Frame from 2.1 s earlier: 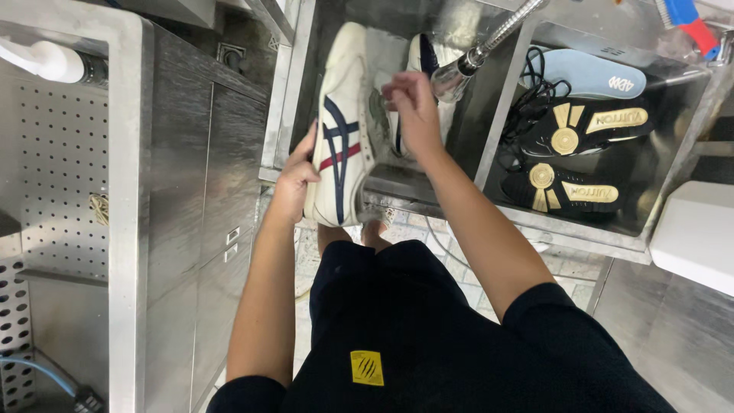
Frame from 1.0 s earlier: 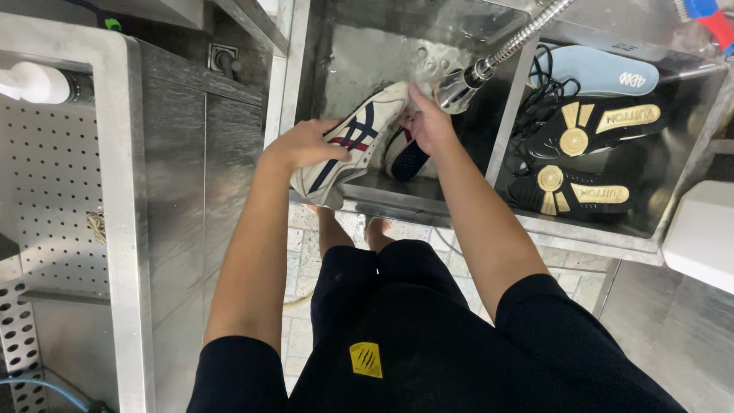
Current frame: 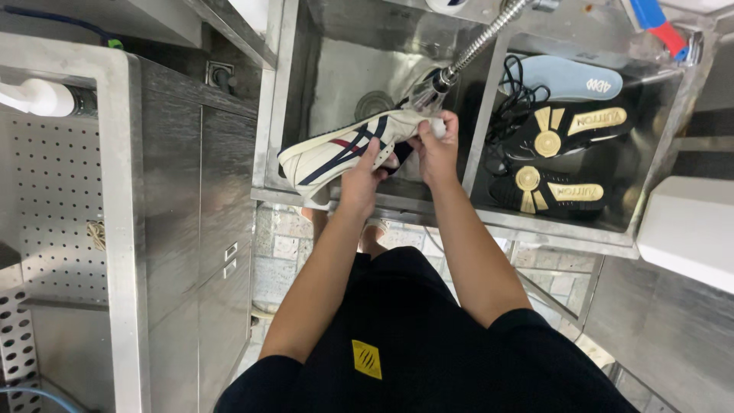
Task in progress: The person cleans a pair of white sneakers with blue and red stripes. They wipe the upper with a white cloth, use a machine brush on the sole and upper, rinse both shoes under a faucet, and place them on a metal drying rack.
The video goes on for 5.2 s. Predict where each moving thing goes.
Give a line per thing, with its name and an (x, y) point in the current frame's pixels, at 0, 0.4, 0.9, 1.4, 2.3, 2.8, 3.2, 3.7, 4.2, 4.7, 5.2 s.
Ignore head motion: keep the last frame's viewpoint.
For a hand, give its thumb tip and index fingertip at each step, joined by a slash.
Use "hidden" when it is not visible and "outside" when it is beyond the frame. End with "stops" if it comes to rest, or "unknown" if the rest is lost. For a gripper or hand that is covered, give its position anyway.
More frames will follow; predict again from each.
white sneaker with blue and red stripes: (347, 149) (357, 146) (347, 155) (346, 157) (343, 154) (354, 146) (361, 155) (364, 152) (345, 99) (363, 83) (363, 83)
white sneaker with blue and red stripes: (398, 155) (398, 155) (398, 155) (398, 155) (398, 155) (398, 155) (398, 155) (398, 155) (398, 155) (405, 124) (392, 129)
small white cleaning sponge: (435, 127) (417, 129) (379, 141) (397, 127) (399, 133) (448, 138) (424, 150) (433, 143) (445, 177) (488, 186) (444, 176)
left hand: (375, 144)/(379, 147) (374, 144)/(380, 138) (368, 158)/(378, 156) (373, 157)/(380, 156) (374, 158)/(378, 149) (363, 157)/(366, 143) (377, 165)/(383, 156) (379, 165)/(384, 154) (364, 88)/(367, 87) (391, 153)/(387, 112) (376, 129)/(367, 113)
right hand: (423, 128)/(435, 122) (410, 131)/(419, 123) (377, 145)/(381, 133) (389, 129)/(395, 123) (389, 137)/(395, 128) (424, 132)/(442, 133) (398, 144)/(421, 144) (401, 139)/(427, 143) (420, 180)/(433, 178) (475, 177)/(478, 198) (426, 174)/(431, 175)

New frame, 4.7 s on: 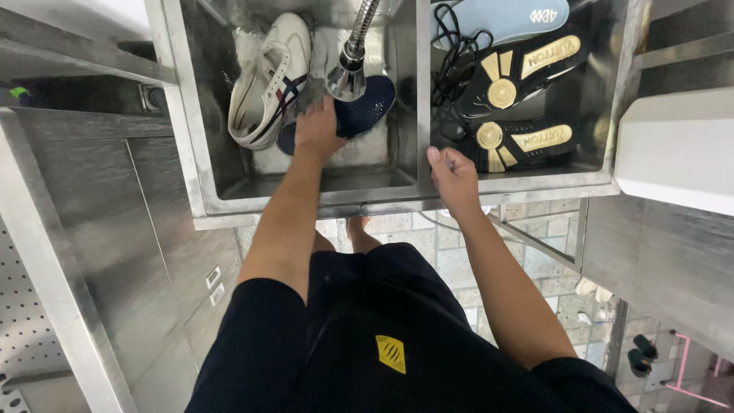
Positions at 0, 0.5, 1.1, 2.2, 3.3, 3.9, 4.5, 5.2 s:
white sneaker with blue and red stripes: (344, 115) (308, 148) (76, 257) (174, 190) (184, 176) (202, 157) outside outside
small white cleaning sponge: (445, 161) (396, 160) (363, 166) hidden hidden hidden hidden (70, 357)
left hand: (343, 146)/(327, 103) (310, 129)/(299, 113) (238, 165)/(259, 141) (262, 146)/(282, 121) (314, 180)/(317, 171) (336, 181)/(328, 183) (152, 257)/(146, 238) outside/(66, 408)
right hand: (430, 155)/(438, 176) (376, 165)/(382, 164) (349, 165)/(345, 158) (344, 184)/(336, 157) (359, 156)/(349, 144) (364, 152)/(357, 133) (248, 263)/(229, 237) outside

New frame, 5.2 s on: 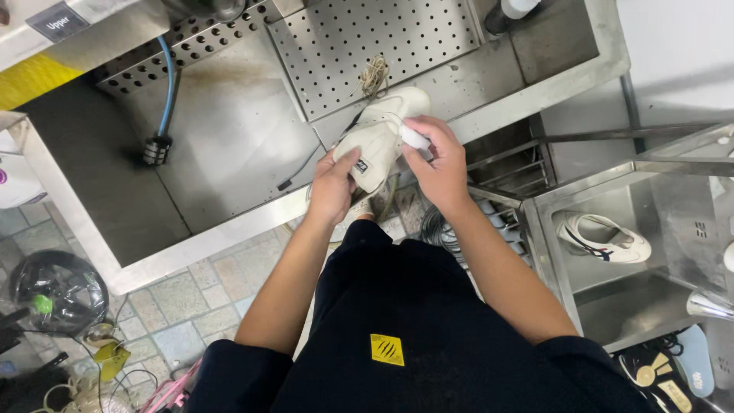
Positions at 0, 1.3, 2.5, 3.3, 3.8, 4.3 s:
white sneaker with blue and red stripes: (378, 138) (380, 141) (380, 120) (380, 104) (511, 143) (609, 280)
small white cleaning sponge: (414, 137) (399, 145) (548, 188) (340, 58) stops
left hand: (355, 150)/(363, 142) (375, 184)/(386, 158) (353, 135)/(366, 130) (364, 155)/(372, 132) (475, 165)/(483, 149) (589, 248)/(584, 239)
right hand: (406, 148)/(407, 126) (389, 150)/(395, 145) (558, 185)/(566, 192) (392, 166)/(422, 100) (498, 198)/(541, 156) (607, 309)/(608, 290)

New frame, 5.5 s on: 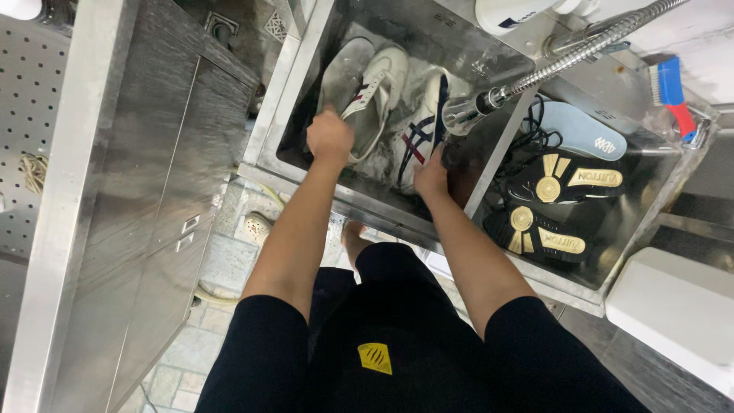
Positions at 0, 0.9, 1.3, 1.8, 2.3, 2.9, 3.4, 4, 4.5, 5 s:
bundle of beige shoelaces: (34, 172) (34, 172) (34, 172) (34, 172) (34, 172) (34, 172) (34, 172) (64, 166) (19, 129) (418, 190)
left hand: (342, 124)/(333, 112) (372, 144)/(345, 113) (363, 143)/(345, 113) (277, 184)/(270, 171) outside outside outside (88, 185)/(65, 161) (55, 147)/(33, 136) (406, 199)/(417, 161)
right hand: (417, 165)/(446, 138) (399, 176)/(422, 126) (399, 175)/(421, 125) (400, 167)/(431, 127) (388, 160)/(419, 142) (303, 125)/(321, 112) (351, 148)/(373, 144) (407, 204)/(424, 197) (343, 187)/(360, 161) (421, 180)/(418, 172)

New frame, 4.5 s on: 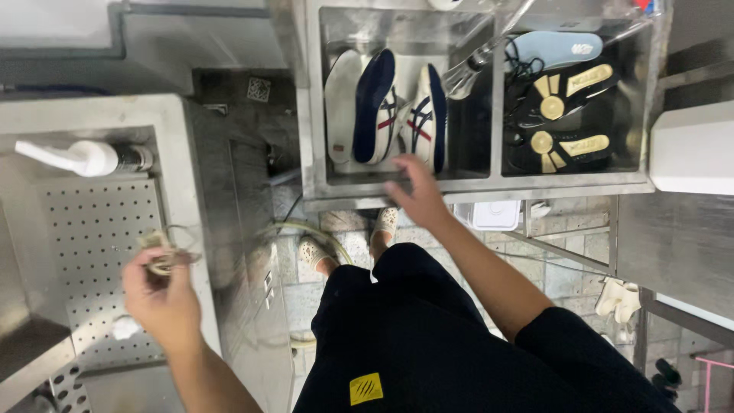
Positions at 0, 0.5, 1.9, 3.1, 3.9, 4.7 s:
white sneaker with blue and red stripes: (375, 106) (375, 106) (376, 107) (390, 100) (402, 99) (392, 149)
white sneaker with blue and red stripes: (427, 118) (427, 118) (433, 119) (466, 112) (511, 127) (596, 248)
bundle of beige shoelaces: (163, 252) (448, 162) hidden (485, 169) (518, 204) (556, 313)
left hand: (189, 254)/(175, 252) (448, 170)/(442, 138) (368, 141)/(350, 125) (407, 120)/(417, 128) (391, 133)/(373, 102) (378, 159)/(392, 156)
right hand: (390, 188)/(393, 162) (446, 154)/(440, 149) (439, 135)/(442, 150) (468, 135)/(466, 133) (522, 171)/(516, 153) (596, 291)/(554, 267)

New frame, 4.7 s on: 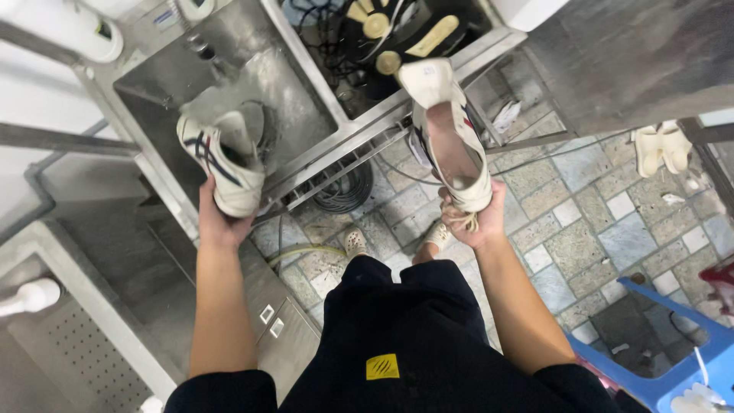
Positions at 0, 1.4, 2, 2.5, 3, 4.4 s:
white sneaker with blue and red stripes: (224, 161) (684, 13) (663, 16) stops
white sneaker with blue and red stripes: (447, 138) outside outside outside outside outside
bundle of beige shoelaces: (463, 219) outside outside outside stops
left hand: (210, 177)/(232, 165) (665, 46)/(658, 38) outside outside outside outside
right hand: (491, 176)/(443, 176) outside outside outside outside outside

